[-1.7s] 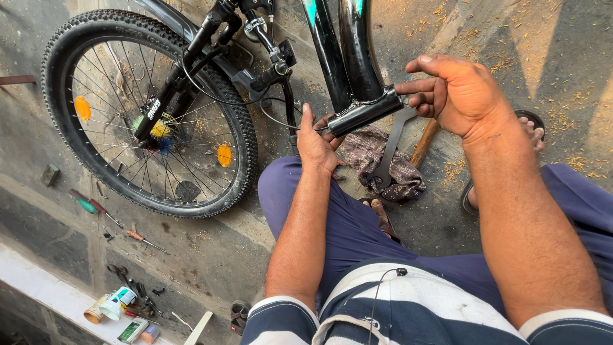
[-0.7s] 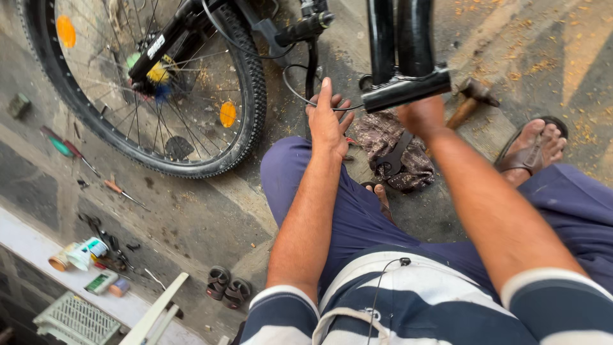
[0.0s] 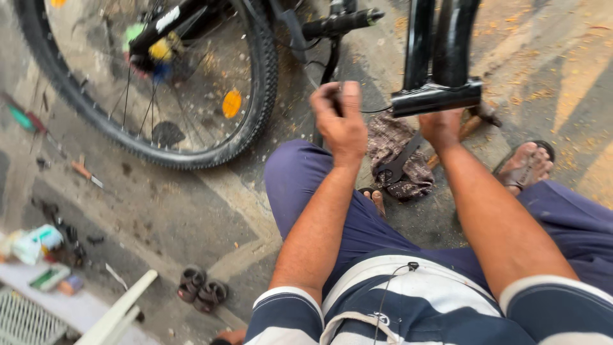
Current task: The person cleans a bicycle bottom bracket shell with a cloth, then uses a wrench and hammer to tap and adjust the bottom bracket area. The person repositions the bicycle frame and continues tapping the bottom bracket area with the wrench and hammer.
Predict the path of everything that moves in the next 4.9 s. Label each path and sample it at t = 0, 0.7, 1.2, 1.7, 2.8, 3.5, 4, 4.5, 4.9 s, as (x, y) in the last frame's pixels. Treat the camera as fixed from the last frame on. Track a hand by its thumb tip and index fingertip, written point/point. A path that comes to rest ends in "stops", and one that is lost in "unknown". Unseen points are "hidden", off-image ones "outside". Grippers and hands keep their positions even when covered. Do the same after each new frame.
black and teal bicycle frame with rear wheel: (439, 53) (422, 32) (415, 24) outside outside outside outside stops
left hand: (350, 88)/(337, 88) (401, 61)/(390, 67) (400, 61)/(391, 67) (386, 58)/(385, 54) (379, 48)/(373, 52) (377, 54)/(371, 57) (418, 54)/(408, 47) outside unknown
right hand: (414, 95)/(421, 87) (476, 102)/(480, 82) (468, 102)/(473, 84) (452, 99)/(454, 76) (486, 56)/(477, 58) (486, 80)/(504, 69) (552, 166)/(564, 103) outside outside

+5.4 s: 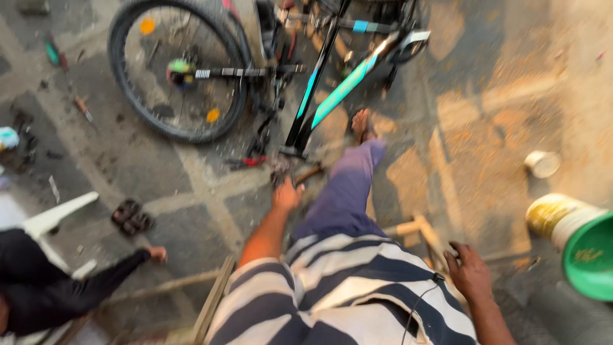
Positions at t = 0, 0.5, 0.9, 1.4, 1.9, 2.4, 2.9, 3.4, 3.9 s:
black and teal bicycle frame with rear wheel: (352, 58) (352, 58) (356, 38) (358, 46) (367, 36) (391, 34) (412, 36) (420, 45) (397, 38)
left hand: (305, 182)/(290, 176) (342, 132)/(333, 137) (316, 136)/(318, 154) (284, 141)/(290, 149) (286, 146)/(295, 153) (308, 163)/(319, 170) (320, 180)/(312, 181) (319, 175)/(311, 176) (323, 123)/(330, 108)
right hand: (444, 253)/(450, 244) (494, 101)/(490, 89) (401, 21)/(396, 7) (379, 37)/(388, 21) (398, 4)/outside outside outside outside outside

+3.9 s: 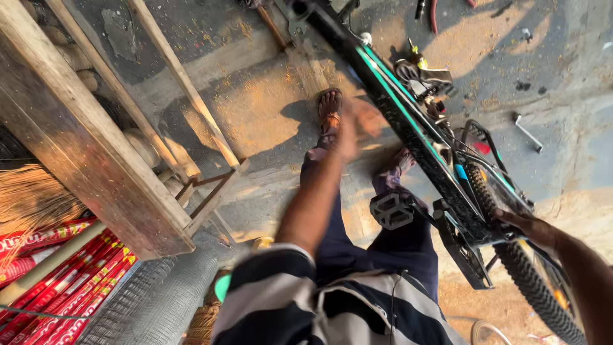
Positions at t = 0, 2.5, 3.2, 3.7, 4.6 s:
black and teal bicycle frame with rear wheel: (431, 153) (441, 134) (494, 159) (496, 151) (397, 182)
front wheel with fork and handlebar: hidden outside outside (364, 22) (277, 110)
left hand: (348, 84)/(366, 87) outside (395, 13)/(391, 5) (341, 73)/(336, 65) (270, 157)/(260, 145)
right hand: (493, 209)/(486, 225) (463, 204)/(480, 190) (534, 232)/(562, 185) (537, 225)/(542, 191) (421, 223)/(413, 185)

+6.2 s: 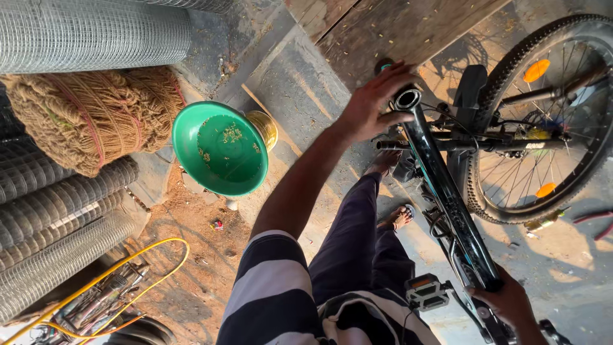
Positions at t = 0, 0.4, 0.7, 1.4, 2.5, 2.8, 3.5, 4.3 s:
black and teal bicycle frame with rear wheel: (458, 225) (455, 229) (441, 232) (453, 251) (454, 269) (448, 273) (474, 273) (474, 273)
left hand: (416, 122)/(418, 79) (407, 118)/(406, 77) (391, 113)/(389, 67) (376, 102)/(376, 62) (438, 329)/(474, 319) (439, 341)/(474, 334) outside outside
right hand: (466, 289)/(482, 268) (460, 287)/(480, 263) (445, 283)/(471, 261) (440, 307)/(473, 312) outside outside outside outside

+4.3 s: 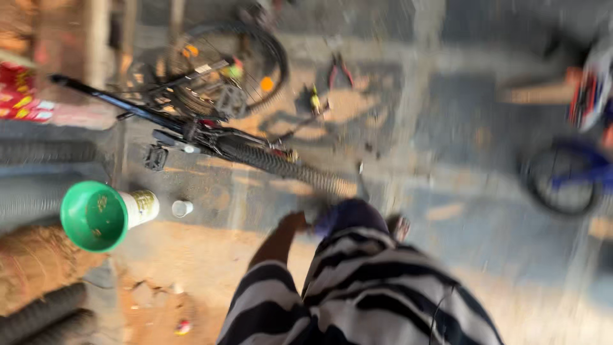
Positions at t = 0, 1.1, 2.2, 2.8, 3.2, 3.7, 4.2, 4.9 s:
wooden-handled hammer: hidden hidden (240, 34) (240, 34) (240, 34) (242, 29) outside (212, 1)
left hand: (319, 223)/(302, 212) (386, 114)/(376, 128) outside outside outside outside outside outside
right hand: (454, 298)/(473, 290) (497, 10)/(504, 7) outside outside (220, 0)/(216, 3) (243, 11)/(236, 14) outside (218, 3)/(215, 1)

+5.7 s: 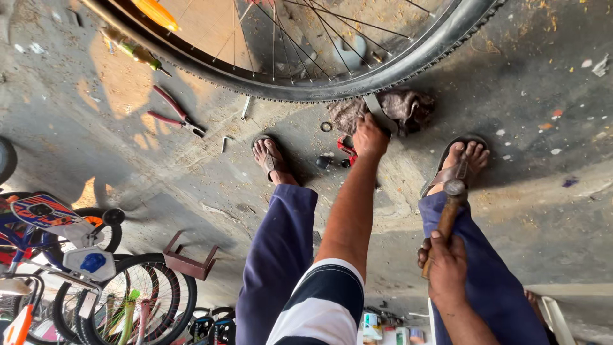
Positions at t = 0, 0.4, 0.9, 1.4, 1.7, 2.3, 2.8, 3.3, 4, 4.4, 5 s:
wooden-handled hammer: (445, 222) (442, 220) (437, 272) (348, 333) (284, 310) outside outside outside hidden hidden hidden
large flat steel wrench: (367, 88) (437, 165) (278, 339) outside outside outside outside outside hidden hidden hidden
left hand: (385, 134)/(370, 117) (421, 183)/(419, 173) (324, 272)/(334, 257) outside/(155, 330) outside outside outside outside unknown
right hand: (434, 234)/(435, 238) (423, 226)/(433, 233) (409, 276)/(428, 275) (339, 334)/(393, 330) (297, 325)/(351, 318) (16, 234)/(44, 234) outside outside unknown

